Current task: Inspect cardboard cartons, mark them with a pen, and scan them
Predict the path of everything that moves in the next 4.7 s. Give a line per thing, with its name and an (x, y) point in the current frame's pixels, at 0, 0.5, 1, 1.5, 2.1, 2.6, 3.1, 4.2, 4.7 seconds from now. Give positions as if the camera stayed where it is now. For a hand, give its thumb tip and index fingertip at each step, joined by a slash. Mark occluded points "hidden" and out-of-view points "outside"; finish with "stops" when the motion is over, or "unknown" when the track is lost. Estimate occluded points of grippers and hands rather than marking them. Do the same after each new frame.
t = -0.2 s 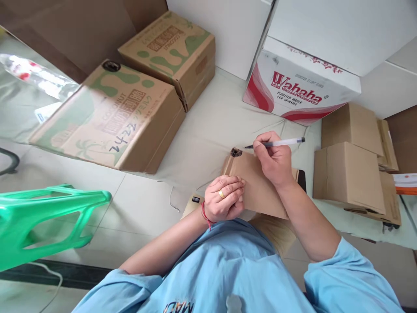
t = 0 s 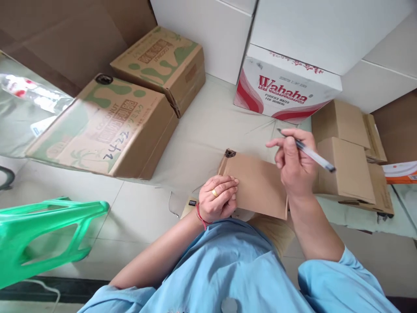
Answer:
pen with black tip: (308, 151) (327, 236) (327, 204) hidden hidden hidden hidden hidden hidden
plain brown carton with marked corner: (255, 184) (257, 180) (257, 180) (258, 181) (260, 182) (277, 187) stops
black smartphone: (296, 182) (296, 182) (296, 182) (296, 183) (322, 197) (227, 196) (237, 194) (259, 192) (250, 195)
left hand: (232, 193)/(240, 192) (232, 189)/(241, 189) (231, 189)/(241, 188) (234, 191)/(245, 190) (242, 196)/(249, 193) (211, 203)/(241, 201) (224, 181)/(236, 182) (229, 195)/(243, 176) (228, 195)/(229, 198)
right hand: (287, 140)/(280, 138) (327, 233)/(320, 224) (326, 208)/(330, 200) (283, 193)/(300, 185) (304, 199)/(324, 195) (213, 211)/(240, 177) (260, 198)/(257, 178) (271, 180)/(238, 185) (266, 184)/(231, 192)

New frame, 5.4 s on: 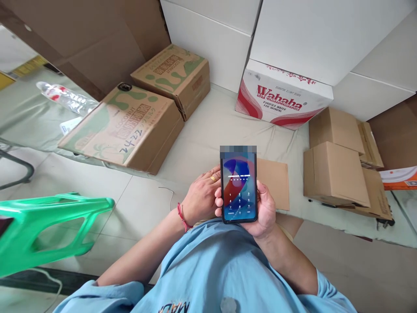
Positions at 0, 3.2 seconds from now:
plain brown carton with marked corner: (270, 181) (394, 140)
black smartphone: (239, 185) (288, 190)
right hand: (253, 177)/(222, 183) (404, 165)/(409, 162)

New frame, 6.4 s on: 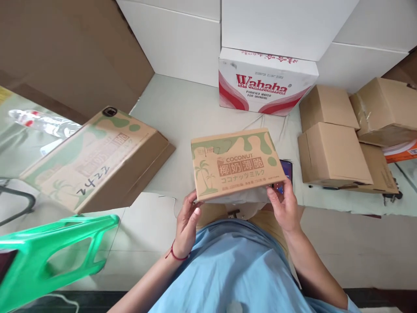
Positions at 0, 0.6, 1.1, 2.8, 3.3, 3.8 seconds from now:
green-printed coconut carton without handwritten number: (237, 165) (233, 181) (236, 196) (248, 209) (231, 196) (206, 195)
left hand: (196, 208)/(201, 194) (187, 207)/(192, 212) (192, 222)/(193, 225) (210, 269)/(204, 232) (180, 240)/(189, 232) (156, 223)/(169, 210)
right hand: (268, 188)/(273, 173) (270, 212)/(273, 195) (274, 224)/(272, 202) (293, 226)/(288, 208) (277, 223)/(274, 206) (255, 246)/(260, 224)

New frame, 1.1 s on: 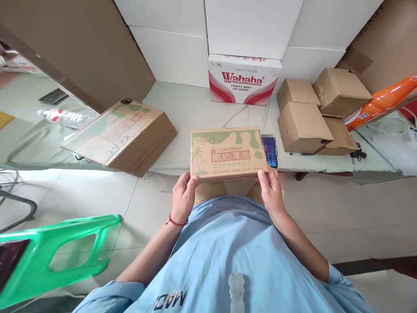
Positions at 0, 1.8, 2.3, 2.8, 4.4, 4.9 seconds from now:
green-printed coconut carton without handwritten number: (228, 154) (238, 150) (224, 148) (206, 146) (219, 140) (226, 136)
left hand: (195, 177)/(196, 185) (211, 193)/(204, 169) (187, 177)/(193, 182) (167, 176)/(175, 173) (169, 170)/(178, 166) (188, 175)/(188, 168)
right hand: (260, 172)/(259, 162) (276, 177)/(273, 167) (262, 173)/(260, 164) (244, 179)/(243, 150) (265, 160)/(253, 153) (262, 160)/(257, 155)

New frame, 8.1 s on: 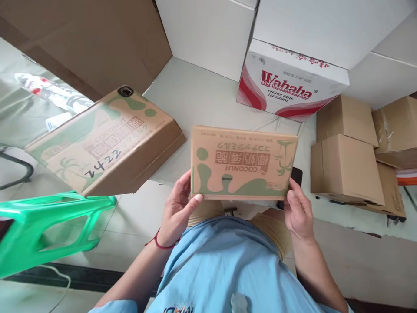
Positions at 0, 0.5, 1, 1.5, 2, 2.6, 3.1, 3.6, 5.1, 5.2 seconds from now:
pen with black tip: hidden hidden hidden hidden hidden (329, 200) (328, 208) outside (334, 100) (331, 101)
green-printed coconut carton without handwritten number: (243, 163) (222, 156) (257, 170) (255, 164) (234, 159) (282, 165) (299, 166) (300, 177) (292, 178) (291, 179)
left hand: (201, 195)/(193, 170) (170, 177)/(176, 175) (204, 223)/(199, 186) (210, 211)/(198, 186) (224, 210)/(247, 197) (273, 216)/(294, 210) (285, 220)/(301, 207) (301, 233)/(306, 213) (297, 226)/(306, 209) (297, 226)/(306, 208)
right hand: (287, 192)/(284, 176) (263, 208)/(275, 187) (304, 189)/(301, 175) (298, 193)/(294, 182) (264, 196)/(260, 194) (329, 207)/(328, 201) (333, 215)/(333, 215) outside (288, 105)/(288, 119) (284, 107)/(286, 119)

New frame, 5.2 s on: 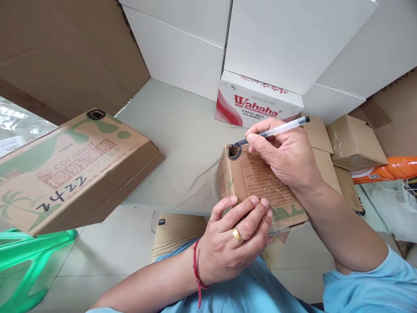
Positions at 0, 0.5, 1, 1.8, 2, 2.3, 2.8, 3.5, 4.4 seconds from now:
pen with black tip: (272, 131) (279, 129) (351, 150) (309, 154) (305, 159) (311, 216) (298, 204) (311, 209) (311, 209)
black smartphone: (270, 197) (270, 197) (270, 197) (270, 197) (270, 197) (270, 197) (270, 197) (269, 192) (301, 185)
green-printed coconut carton without handwritten number: (261, 191) (260, 189) (263, 189) (270, 135) (262, 138) (264, 134) (261, 136) (265, 143) (266, 138)
left hand: (267, 235)/(273, 217) (268, 237)/(273, 217) (265, 245)/(272, 221) (261, 175)/(266, 141) (256, 173)/(276, 164) (247, 169)/(267, 162) (247, 172)/(267, 164) (249, 174)/(271, 169) (249, 175)/(264, 172)
right hand: (243, 133)/(248, 141) (252, 131)/(256, 139) (321, 130)/(308, 132) (291, 149)/(297, 151) (286, 155)/(292, 154) (299, 213)/(299, 214) (299, 209)/(302, 204) (256, 202)/(277, 196) (270, 200)/(310, 183)

